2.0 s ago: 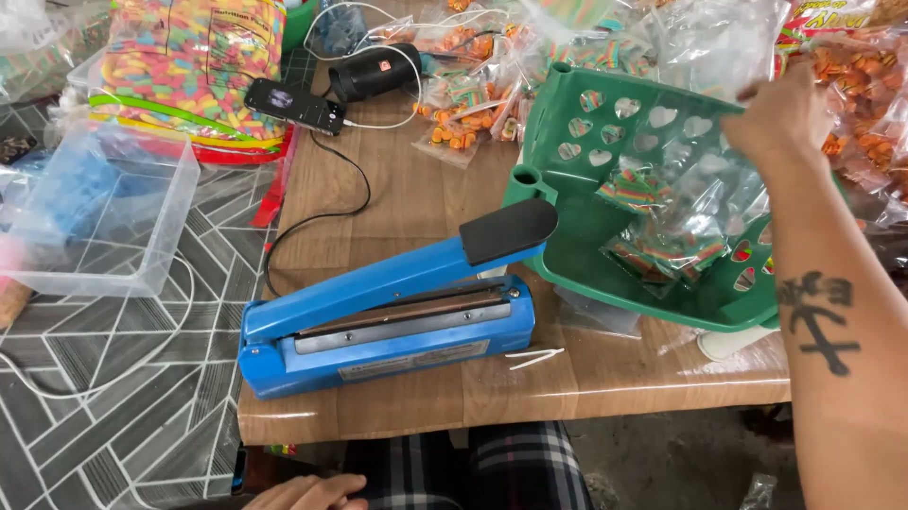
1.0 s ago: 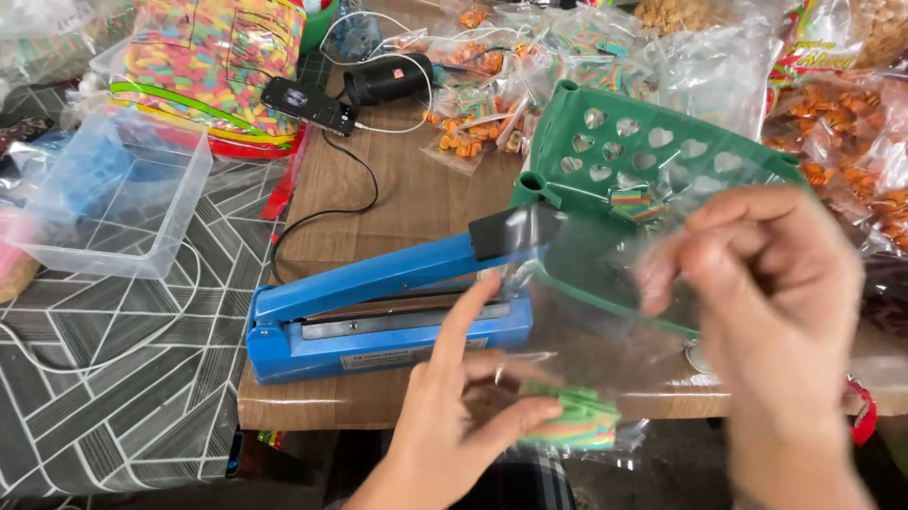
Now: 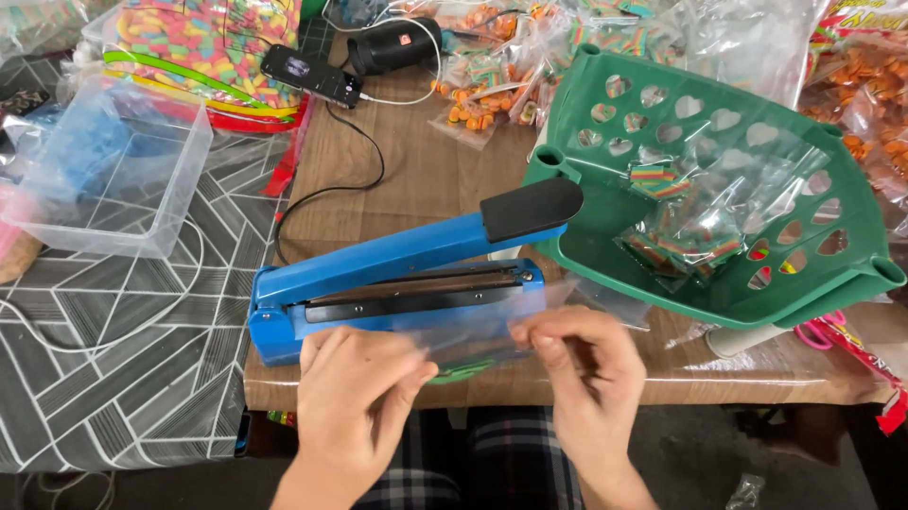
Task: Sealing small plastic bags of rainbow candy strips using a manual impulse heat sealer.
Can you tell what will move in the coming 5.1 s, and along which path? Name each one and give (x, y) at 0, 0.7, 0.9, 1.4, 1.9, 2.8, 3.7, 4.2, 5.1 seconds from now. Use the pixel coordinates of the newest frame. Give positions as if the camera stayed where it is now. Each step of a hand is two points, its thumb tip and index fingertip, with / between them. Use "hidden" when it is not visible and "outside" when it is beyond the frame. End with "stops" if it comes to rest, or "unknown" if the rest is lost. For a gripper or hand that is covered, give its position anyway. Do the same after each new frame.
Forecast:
small clear bag of rainbow candy strips: (471, 347) (426, 349) (429, 332) (429, 329) (406, 330) (376, 333) (371, 335) (373, 333) (390, 335)
left hand: (419, 367)/(423, 369) (401, 337)/(395, 332) (377, 314)/(352, 298) (429, 286)/(440, 276) (395, 273)/(414, 265) (351, 279)/(380, 261) (343, 275)/(365, 266) (357, 278)/(372, 269) (502, 241)/(460, 270)
right hand: (545, 334)/(539, 329) (470, 311)/(460, 318) (456, 288)/(450, 289) (465, 278)/(454, 276) (453, 277)/(449, 279) (410, 273)/(440, 295) (512, 255)/(585, 163) (558, 252)/(528, 241) (559, 257)/(532, 238)

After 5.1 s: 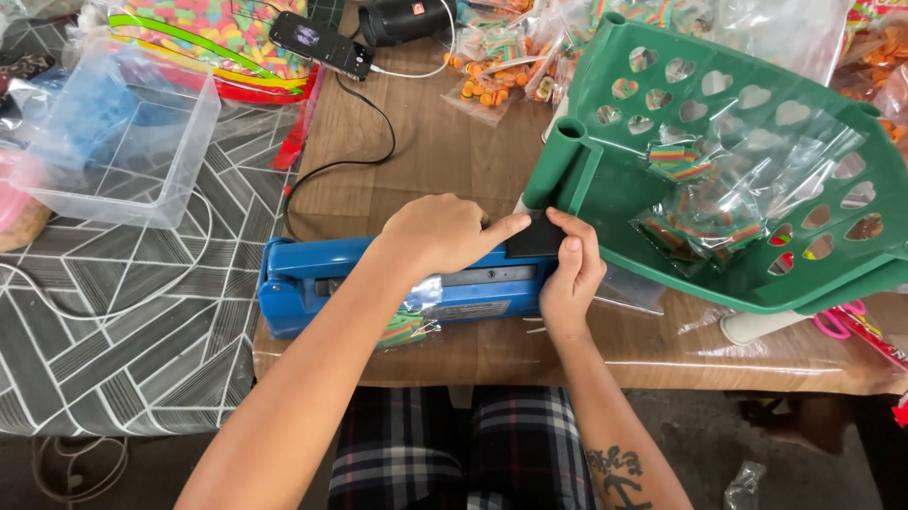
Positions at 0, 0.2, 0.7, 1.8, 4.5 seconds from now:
left hand: (520, 217)/(474, 248) (519, 217)/(473, 247) (521, 221)/(477, 243) (523, 417)/(547, 390) (429, 477)/(426, 443)
right hand: (579, 235)/(551, 215) (581, 237)/(551, 215) (581, 238)/(553, 215) (576, 241)/(555, 218) (365, 329)/(398, 272)

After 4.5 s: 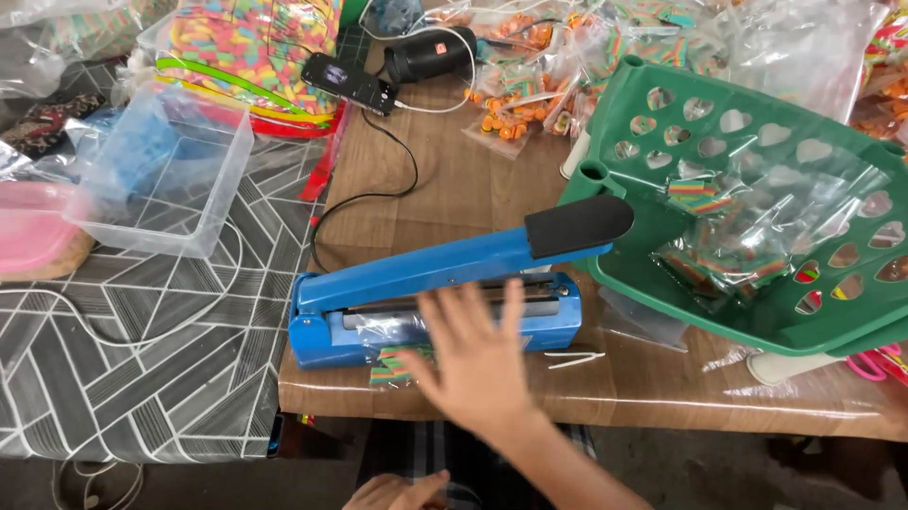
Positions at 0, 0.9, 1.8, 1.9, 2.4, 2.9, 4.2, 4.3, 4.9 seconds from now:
small clear bag of rainbow candy strips: (393, 347) (427, 342) (440, 379) (465, 426) (722, 222) hidden hidden hidden hidden
small clear bag of rainbow candy strips: (701, 194) (701, 194) (701, 194) (701, 194) (701, 194) (701, 194) (562, 393) (548, 374) (524, 375)
left hand: (451, 503)/(446, 468) (425, 362)/(403, 333) (446, 403)/(435, 348) (467, 426)/(430, 422) (400, 450)/(396, 423) (416, 454)/(416, 435) (485, 386)/(502, 392) (472, 392)/(486, 405) (473, 389)/(473, 376)
right hand: (391, 353)/(423, 297) (460, 299)/(468, 292) (469, 375)/(468, 393) (497, 403)/(484, 387) (744, 239)/(737, 249) (807, 110)/(819, 114) (654, 364)/(638, 372) (645, 358)/(611, 360) (593, 360)/(572, 356)

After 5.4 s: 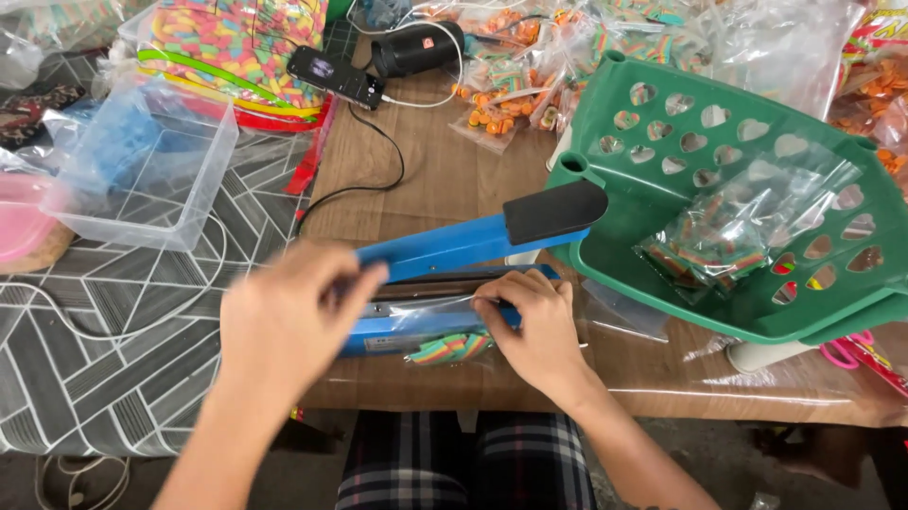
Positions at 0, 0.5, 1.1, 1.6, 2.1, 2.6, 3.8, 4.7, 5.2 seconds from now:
small clear bag of rainbow candy strips: (440, 326) (448, 320) (409, 321) (386, 324) (388, 328) (386, 325) (368, 330) stops
left hand: (383, 268)/(351, 283) (442, 288)/(457, 279) (392, 258)/(410, 255) (368, 266)/(384, 264) (367, 276)/(384, 263) (357, 272)/(381, 261) (384, 234)/(388, 240) (529, 226)/(500, 265) (530, 225)/(498, 266)
right hand: (478, 300)/(476, 312) (485, 273)/(484, 285) (452, 261)/(498, 303) (428, 268)/(458, 286) (431, 269)/(445, 281) (503, 264)/(575, 164) (586, 255)/(554, 236) stops

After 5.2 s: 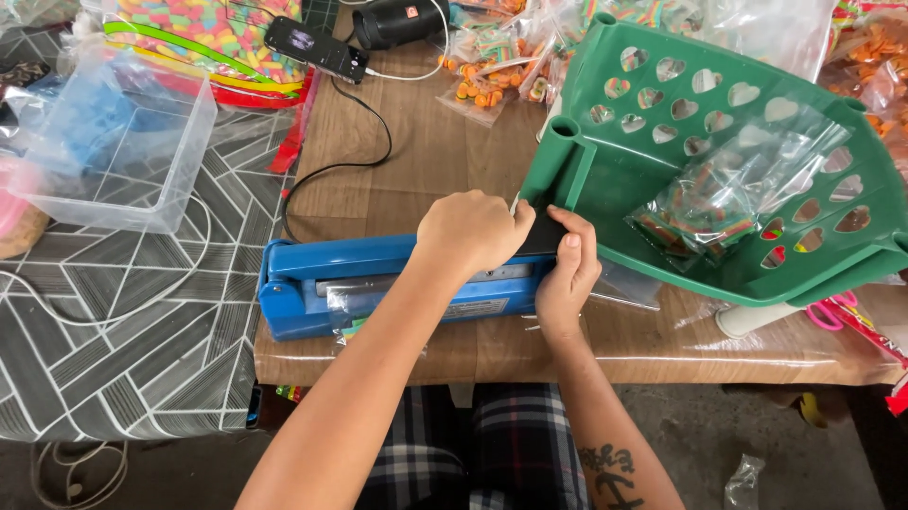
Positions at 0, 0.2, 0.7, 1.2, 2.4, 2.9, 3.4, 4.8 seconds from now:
blue impulse heat sealer: (411, 283) (410, 284) (411, 284) (411, 285) (413, 284) (415, 284) (410, 274) (405, 264)
left hand: (521, 202)/(490, 246) (521, 203)/(490, 245) (521, 203)/(491, 243) (521, 205)/(491, 249) (524, 206)/(492, 249) (527, 205)/(493, 245) (423, 502)/(434, 469) (413, 482)/(427, 467)
right hand: (578, 232)/(552, 210) (578, 234)/(552, 211) (578, 235)/(552, 211) (578, 236)/(554, 211) (581, 237)/(557, 213) (581, 236)/(557, 209) (573, 229)/(553, 206) (287, 352)/(325, 274)

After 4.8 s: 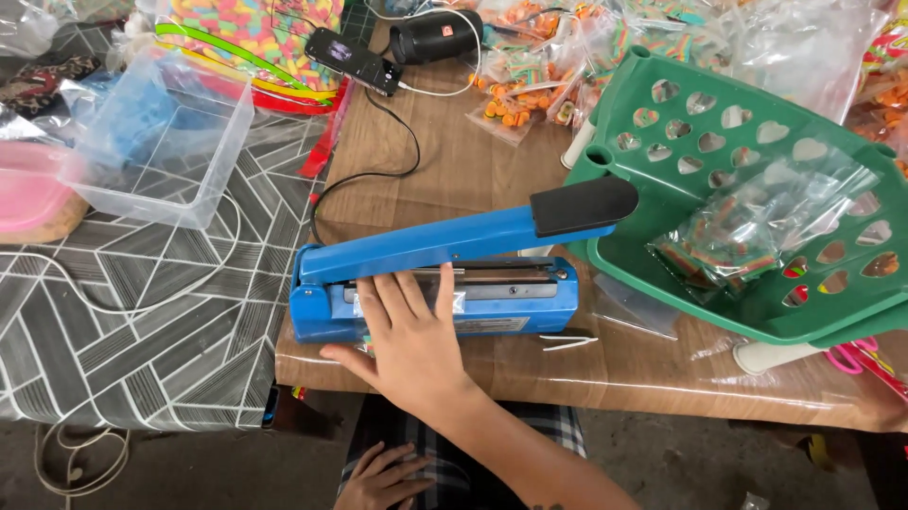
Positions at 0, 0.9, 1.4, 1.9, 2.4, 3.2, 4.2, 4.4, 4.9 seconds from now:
small clear bag of rainbow candy strips: (369, 329) (369, 329) (403, 334) (455, 432) (713, 287) hidden hidden hidden hidden
small clear bag of rainbow candy strips: (738, 231) (738, 231) (738, 231) (738, 231) (732, 234) (727, 237) (575, 358) (560, 356) (484, 363)
left hand: (420, 492)/(435, 478) (419, 490)/(434, 478) (435, 482)/(453, 458) (457, 416)/(436, 405) (326, 425)/(337, 423) (390, 447)/(398, 434) (569, 362)/(556, 349) (527, 368)/(509, 380) (456, 366)/(465, 352)
right hand: (319, 352)/(361, 278) (455, 272)/(455, 276) (441, 322)/(441, 331) (465, 474)/(441, 369) (760, 302)/(731, 279) (770, 238)/(771, 230) (656, 361)/(710, 308) (655, 362)/(642, 364) (561, 348)/(545, 338)

